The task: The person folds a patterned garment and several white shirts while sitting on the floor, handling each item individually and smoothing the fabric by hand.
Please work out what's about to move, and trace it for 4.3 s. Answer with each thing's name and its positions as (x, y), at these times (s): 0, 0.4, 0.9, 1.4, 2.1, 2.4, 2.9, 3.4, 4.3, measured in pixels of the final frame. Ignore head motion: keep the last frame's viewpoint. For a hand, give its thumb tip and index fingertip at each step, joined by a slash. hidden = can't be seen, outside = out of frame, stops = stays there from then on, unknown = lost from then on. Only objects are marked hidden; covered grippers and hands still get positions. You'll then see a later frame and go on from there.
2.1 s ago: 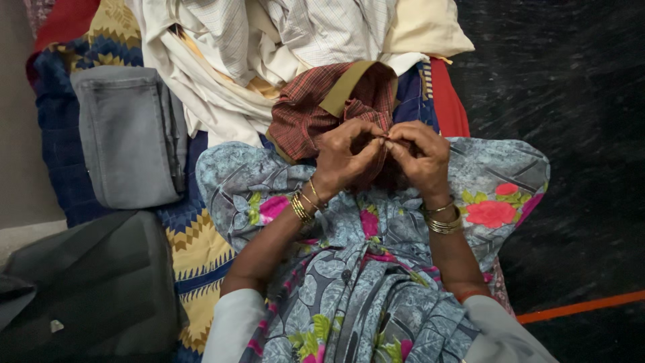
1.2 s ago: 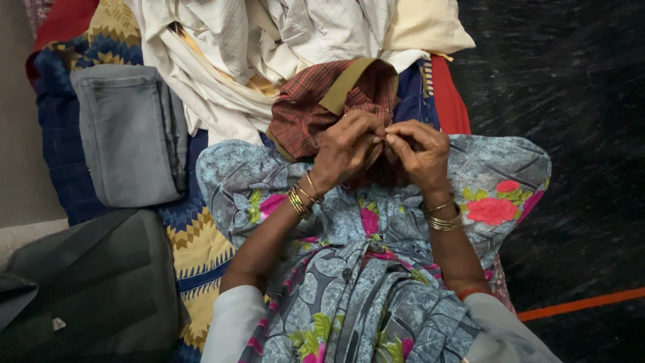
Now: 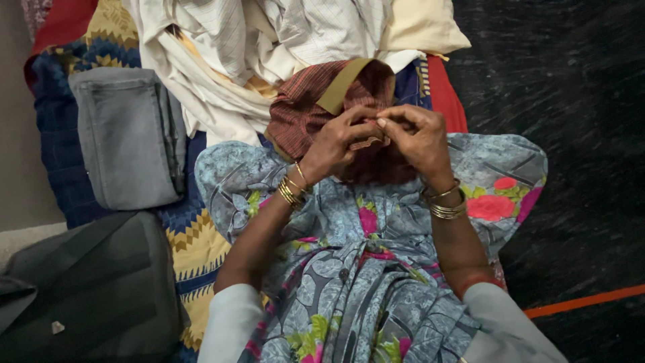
red checked shirt: (338, 111) (350, 125) (347, 124) (349, 123) (357, 118) (349, 115) (334, 117) (332, 115) (369, 142)
left hand: (377, 143)/(387, 130) (329, 109)/(335, 100) (352, 138)/(358, 132) (347, 146)/(358, 133) (367, 133)/(371, 123) (387, 144)/(400, 132) (388, 148)/(385, 135) (394, 152)/(384, 139) (360, 108)/(364, 81)
right hand: (382, 122)/(383, 114) (411, 135)/(409, 129) (385, 116)/(363, 104) (396, 116)/(386, 95) (450, 99)/(448, 83) (430, 112)/(425, 103) (399, 154)/(401, 129) (400, 155)/(394, 138) (477, 216)/(452, 212)

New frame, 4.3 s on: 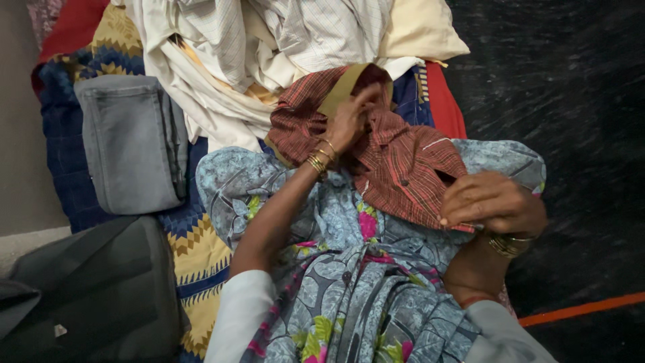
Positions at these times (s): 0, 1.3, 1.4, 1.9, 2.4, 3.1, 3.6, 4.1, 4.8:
red checked shirt: (371, 146) (362, 143) (363, 142) (378, 149) (370, 136) (331, 99) (325, 96) (319, 96) (319, 116)
left hand: (361, 113)/(365, 85) (382, 169)/(390, 156) (388, 183)/(395, 166) (397, 126)/(375, 121) (360, 46)/(354, 55) outside/(227, 5) outside/(210, 8) (220, 20)/(217, 47) (228, 128)/(201, 84)
right hand: (478, 222)/(453, 218) (401, 190)/(400, 158) (391, 189)/(398, 158) (397, 187)/(400, 172) (389, 168)/(394, 148) (400, 173)/(404, 126) (401, 178)/(401, 149) (403, 116)/(410, 102) (411, 109)/(419, 99)

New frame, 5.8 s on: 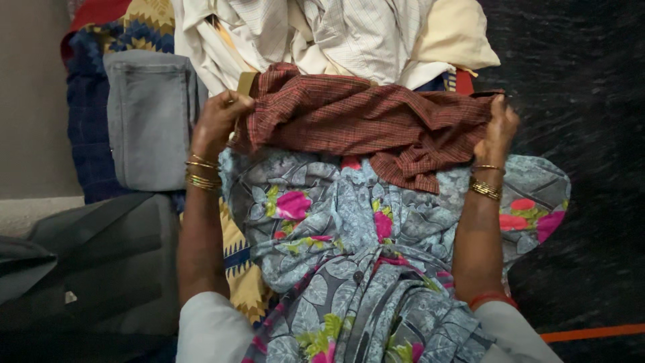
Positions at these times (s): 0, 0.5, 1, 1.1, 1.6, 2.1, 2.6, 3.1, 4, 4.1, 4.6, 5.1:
red checked shirt: (365, 119) (332, 80) (337, 95) (336, 96) (344, 100) (346, 100) (356, 99) (331, 98) (301, 125) (301, 126) (289, 125) (309, 127)
left hand: (244, 104)/(244, 111) (168, 68)/(135, 32) (188, 83)/(170, 57) (189, 81)/(171, 54) (220, 99)/(172, 74) (281, 167)/(302, 143) (187, 103)/(190, 101) (151, 110)/(148, 105) (55, 86)/(58, 88) (66, 88)/(69, 90) (85, 87)/(91, 88) (157, 133)/(164, 137)
right hand: (501, 96)/(491, 94) (576, 106)/(553, 86) (530, 97)/(529, 94) (519, 100)/(521, 93) (502, 103)/(518, 83) (509, 93)/(512, 85) (535, 95)/(555, 78) (485, 129)/(498, 93) (509, 90)/(503, 83) (497, 87)/(493, 83) (478, 93)/(482, 84) (476, 90)/(478, 89)

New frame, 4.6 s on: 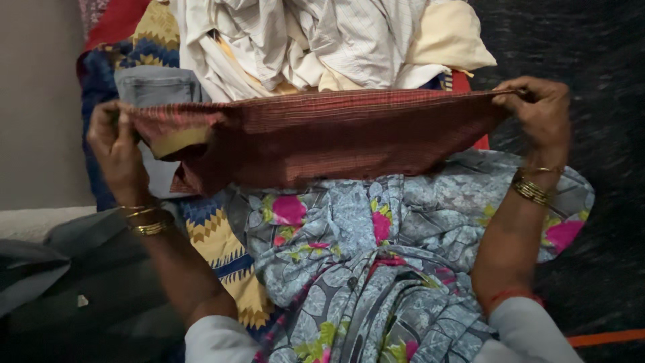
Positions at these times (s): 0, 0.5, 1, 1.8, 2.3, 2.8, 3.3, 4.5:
red checked shirt: (312, 136) (329, 136) (323, 140) (321, 144) (332, 144) (317, 148) (310, 150) (308, 164)
left hand: (125, 109)/(130, 110) (185, 148)/(191, 151) (294, 176)/(261, 157) (212, 198)/(226, 180) (353, 175)/(335, 127) (430, 115)/(438, 97) (334, 198)/(340, 189) (258, 223)/(258, 218)
right hand: (496, 96)/(500, 88) (494, 94)/(496, 93) (490, 97)/(491, 93) (495, 96)/(494, 93) (491, 94)/(494, 92) (446, 120)/(458, 100) (414, 119)/(410, 108) (398, 110)/(389, 101)

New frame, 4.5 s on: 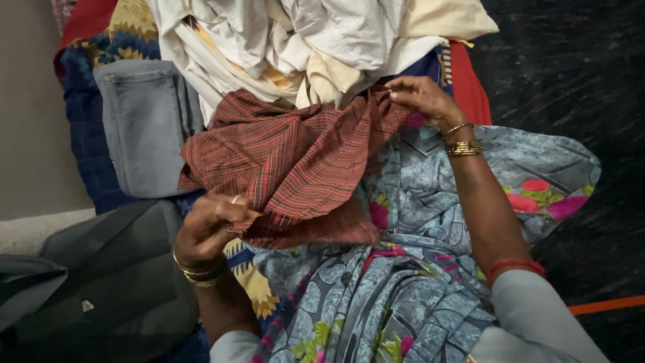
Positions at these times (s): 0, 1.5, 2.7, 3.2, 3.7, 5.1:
red checked shirt: (297, 161) (296, 125) (323, 88) (322, 94) (315, 90) (323, 99)
left hand: (245, 228)/(244, 223) (275, 74)/(270, 66) outside outside (276, 22)/(258, 3) (334, 16)/outside
right hand: (391, 97)/(382, 88) (430, 43)/(433, 37) (490, 55)/(489, 74) (441, 69)/(450, 63) (385, 27)/(389, 18) (390, 51)/(397, 38)

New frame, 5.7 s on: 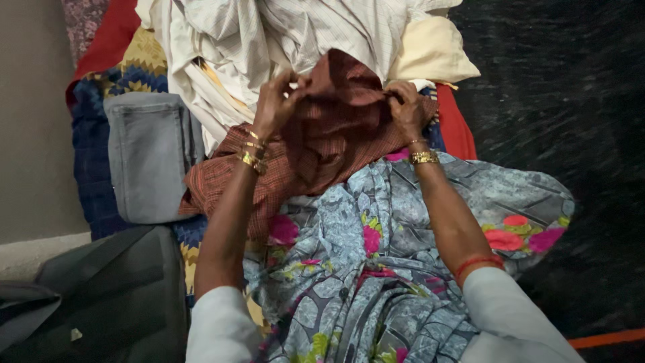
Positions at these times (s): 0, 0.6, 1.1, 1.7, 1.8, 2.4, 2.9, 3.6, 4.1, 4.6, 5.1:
red checked shirt: (312, 141) (313, 137) (316, 130) (334, 114) (335, 114) (334, 124) (328, 128) (310, 141) (308, 143) (352, 169) (360, 166)
left hand: (304, 86)/(304, 85) (305, 75)/(308, 44) (321, 82)/(334, 61) (341, 10)/outside (338, 9)/outside (381, 29)/(383, 20) (366, 55)/(365, 32) (370, 146)/(365, 104) (347, 106)/(349, 98) (378, 227)/(396, 210) (245, 143)/(228, 148)
right hand: (392, 99)/(390, 91) (390, 94)/(395, 86) (397, 94)/(399, 86) (417, 85)/(419, 75) (417, 83)/(419, 74) (431, 70)/(434, 67) (430, 94)/(434, 81) (426, 101)/(426, 94) (421, 110)/(423, 100) (447, 80)/(446, 76) (462, 89)/(456, 80)

